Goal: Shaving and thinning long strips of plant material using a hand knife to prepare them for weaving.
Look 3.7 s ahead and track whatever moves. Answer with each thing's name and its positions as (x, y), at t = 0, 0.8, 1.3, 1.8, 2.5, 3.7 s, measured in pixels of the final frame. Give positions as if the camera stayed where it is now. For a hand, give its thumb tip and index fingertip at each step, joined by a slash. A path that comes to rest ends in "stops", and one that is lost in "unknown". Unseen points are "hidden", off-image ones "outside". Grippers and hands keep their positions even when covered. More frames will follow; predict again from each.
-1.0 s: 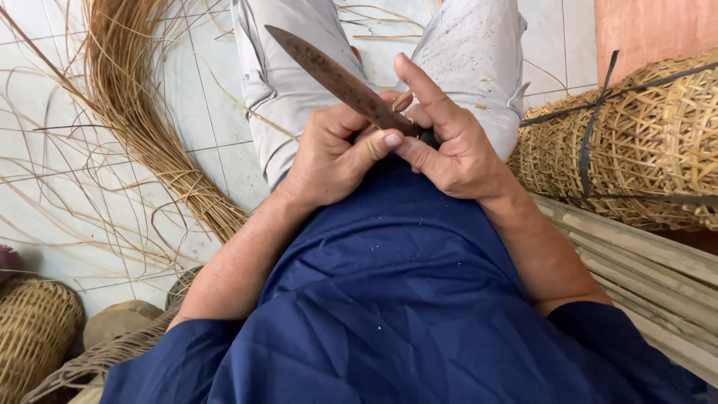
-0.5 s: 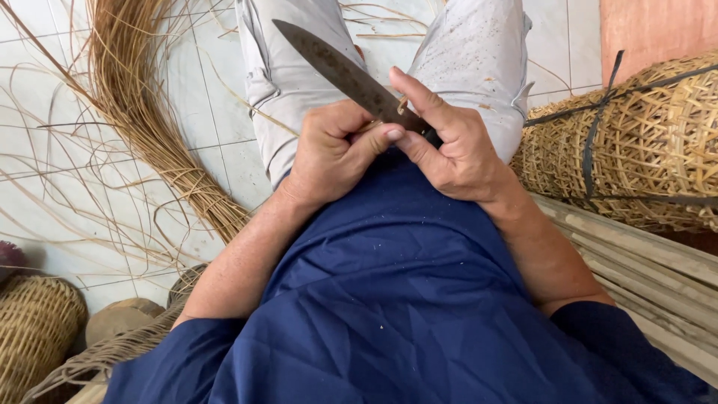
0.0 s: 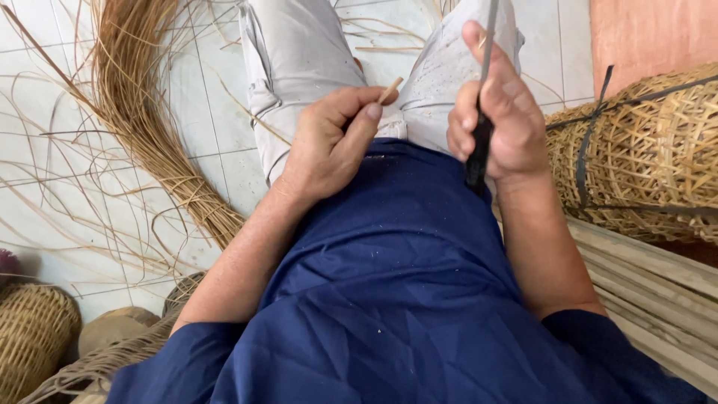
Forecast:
black-handled knife: (486, 73) (600, 35) (549, 43) (611, 28) (555, 50) (505, 75)
long thin rattan strip: (388, 92) (402, 82) (425, 75) (398, 92) (398, 62) (429, 83)
left hand: (378, 107)/(394, 94) (379, 102)/(374, 121) (383, 99)/(380, 113) (356, 119)/(349, 135) (366, 92)/(368, 101) (383, 116)/(374, 131)
right hand: (477, 94)/(466, 31) (584, 49)/outside (529, 79)/(521, 9) (615, 34)/outside (501, 94)/(476, 36) (481, 104)/(474, 41)

